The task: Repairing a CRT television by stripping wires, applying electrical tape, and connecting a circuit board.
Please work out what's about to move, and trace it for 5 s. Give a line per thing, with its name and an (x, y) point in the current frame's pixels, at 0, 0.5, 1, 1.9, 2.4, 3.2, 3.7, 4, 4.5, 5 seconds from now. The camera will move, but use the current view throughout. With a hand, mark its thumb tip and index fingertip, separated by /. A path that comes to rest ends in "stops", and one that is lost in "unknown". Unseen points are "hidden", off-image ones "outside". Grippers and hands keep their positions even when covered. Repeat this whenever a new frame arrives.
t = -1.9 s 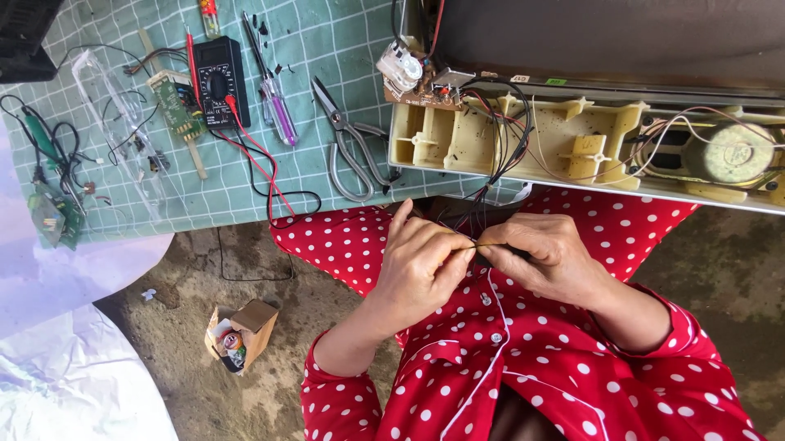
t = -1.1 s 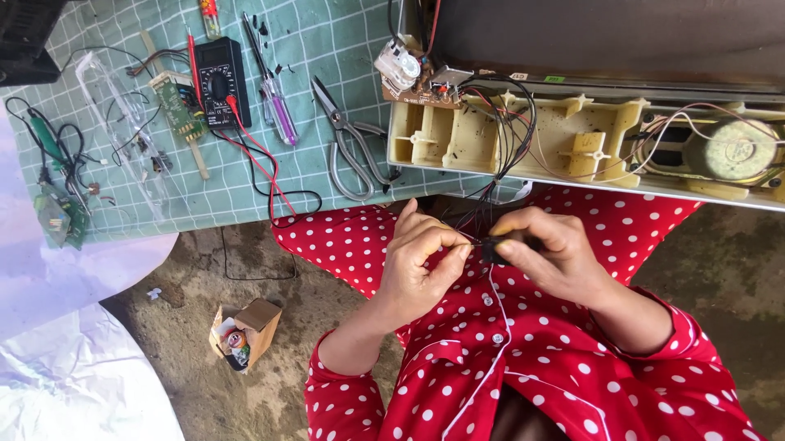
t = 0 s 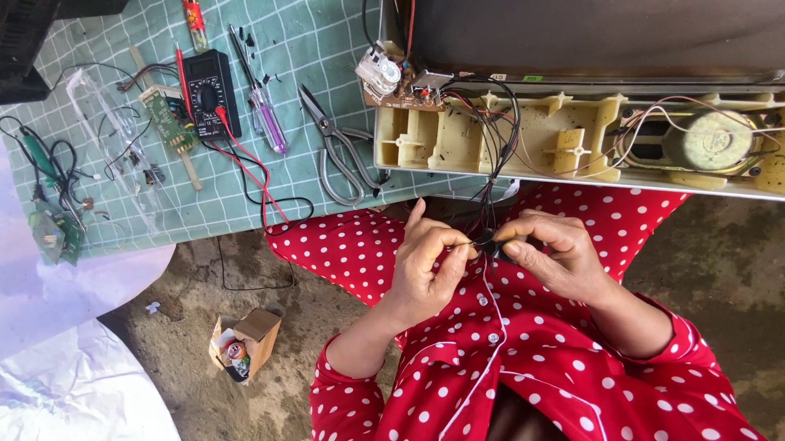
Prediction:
black electrical tape roll: (500, 249) (487, 273) (484, 276) (490, 240) (485, 239) (487, 246) (491, 252) (494, 250) (500, 236) (500, 232)
right hand: (504, 244)/(495, 239) (481, 285)/(480, 282) (472, 277)/(466, 263) (508, 256)/(507, 247) (495, 255)/(495, 248) (494, 250)/(485, 229) (498, 249)/(496, 223) (493, 253)/(498, 231) (490, 245)/(479, 240) (488, 245)/(482, 243)

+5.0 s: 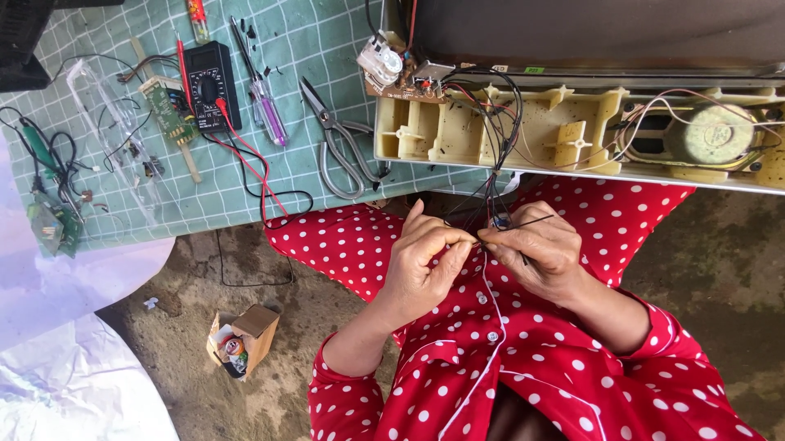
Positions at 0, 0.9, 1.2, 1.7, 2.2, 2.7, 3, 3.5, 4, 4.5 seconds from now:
black electrical tape roll: (500, 225) (502, 225) (504, 226) (502, 227) (491, 221) (482, 209) (487, 202) (487, 200) (483, 207) (487, 213)
bundle of thin black and red wires: (491, 187) (490, 187) (491, 187) (488, 188) (485, 184) (480, 176) (481, 173) (482, 174) stops
left hand: (469, 244)/(473, 242) (469, 246)/(469, 245) (470, 247)/(471, 244) (476, 254)/(474, 252) (452, 251)/(456, 247) (444, 243)/(450, 228) (447, 228)/(447, 221) (448, 224)/(448, 215) (450, 226)/(450, 227) (454, 230)/(454, 231)
right hand: (488, 239)/(482, 237) (488, 239)/(484, 232) (486, 242)/(484, 236) (486, 247)/(482, 241) (479, 243)/(474, 237) (472, 234)/(467, 227) (467, 229)/(470, 227) (467, 224)/(472, 224) (466, 224)/(466, 209) (472, 229)/(469, 188)

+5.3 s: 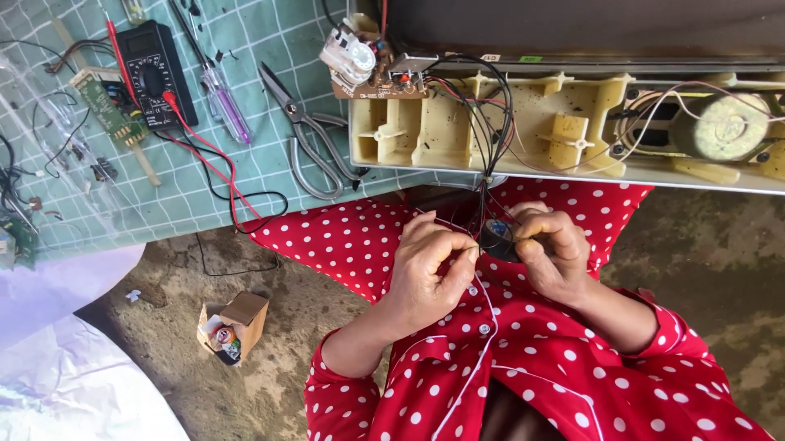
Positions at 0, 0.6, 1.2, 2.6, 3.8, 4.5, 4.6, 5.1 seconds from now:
black electrical tape roll: (499, 238) (495, 231) (490, 226) (462, 258) (468, 257) (461, 256) (463, 253) (474, 251)
left hand: (473, 251)/(475, 250) (481, 244)/(481, 247) (469, 244)/(475, 246) (444, 224)/(455, 225) (444, 214)/(455, 218) (450, 247)/(448, 248) (447, 247)/(446, 247) (455, 248)/(455, 247)
right hand: (522, 245)/(521, 235) (504, 250)/(511, 241) (498, 245)/(513, 233) (478, 266)/(478, 250) (489, 277)/(488, 273) (463, 271)/(468, 269) (472, 270)/(473, 267) (486, 265)/(486, 263)

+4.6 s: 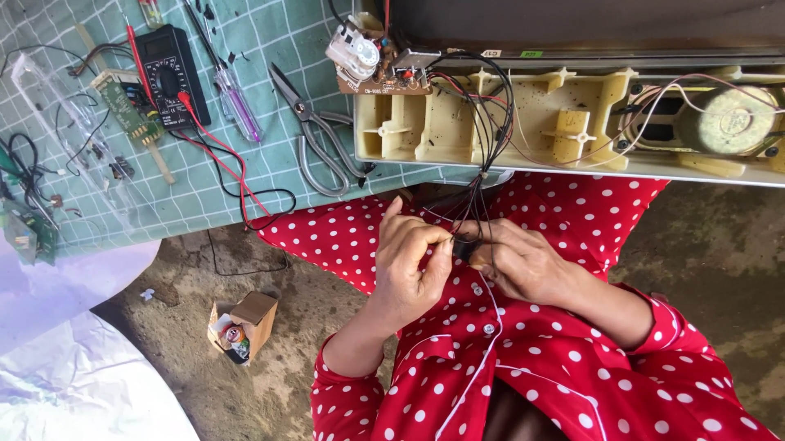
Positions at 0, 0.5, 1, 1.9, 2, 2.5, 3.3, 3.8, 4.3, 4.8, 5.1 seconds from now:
left hand: (449, 242)/(448, 242) (457, 243)/(457, 243) (449, 246)/(449, 249) (454, 246)/(455, 247) (460, 248)/(461, 248) (466, 249)/(469, 247) (467, 247)/(465, 249) (464, 246)/(464, 250) (466, 243)/(464, 245) (462, 246)/(460, 249) (460, 246)/(456, 249)
right hand: (474, 265)/(475, 263) (488, 261)/(488, 259) (490, 269)/(488, 265) (480, 256)/(479, 256) (480, 251)/(480, 252) (478, 241)/(478, 241) (479, 240)/(478, 238) (485, 246)/(479, 246) (476, 239)/(474, 236) stops

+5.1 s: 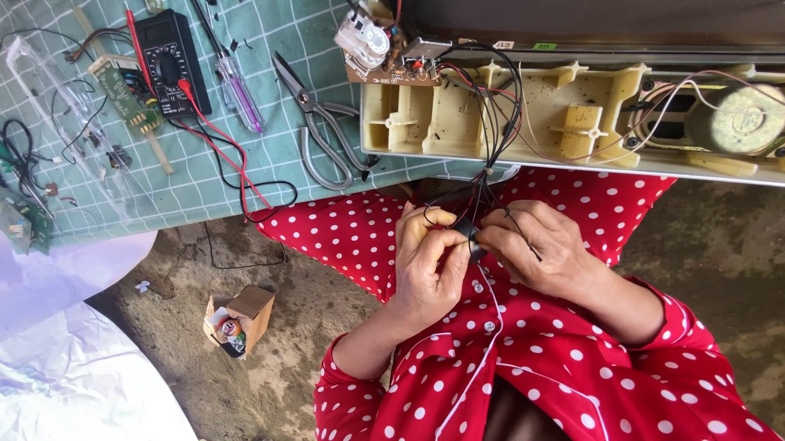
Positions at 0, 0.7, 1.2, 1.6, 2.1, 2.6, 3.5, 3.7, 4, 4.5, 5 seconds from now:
black electrical tape roll: (469, 236) (467, 224) (467, 226) (469, 225) (464, 224) (466, 226) (469, 218) (477, 214) (478, 210) stops
left hand: (466, 242)/(462, 245) (476, 241)/(481, 242) (477, 243)/(471, 241) (475, 247)/(468, 241) (470, 247)/(465, 242) (464, 243)/(460, 242) (458, 233)/(459, 234) (464, 233)/(461, 231) (467, 234)/(464, 228) (470, 234)/(464, 231) (460, 229)/(458, 232)

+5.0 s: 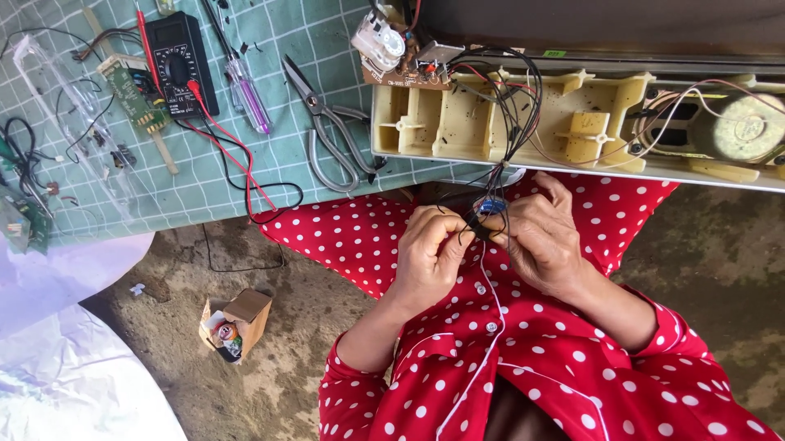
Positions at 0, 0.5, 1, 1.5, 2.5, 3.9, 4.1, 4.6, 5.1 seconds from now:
black electrical tape roll: (489, 212) (492, 207) (496, 210) (507, 212) (515, 208) (537, 214) (546, 213) (558, 217) (569, 216)
metal scissors: (325, 123) (325, 123) (325, 123) (321, 126) (348, 168) (530, 268) (534, 267) (529, 276) (545, 274)
bundle of thin black and red wires: (502, 168) (501, 168) (533, 158) (543, 155) (552, 146) (553, 152) (553, 152) (557, 151) (560, 153)
left hand: (467, 231)/(465, 233) (468, 226)/(465, 230) (489, 213)/(478, 209) (506, 214)/(499, 205) (513, 209)/(505, 202) (503, 189)/(498, 192) (509, 192)/(506, 196) (523, 198)/(522, 197) (528, 197)/(527, 198)
right hand: (493, 232)/(486, 224) (491, 227)/(486, 217) (454, 252)/(450, 246) (340, 186)/(331, 152) (375, 201)/(349, 157) (525, 304)/(499, 249) (530, 302)/(504, 244) (535, 318)/(495, 246) (544, 322)/(507, 268)

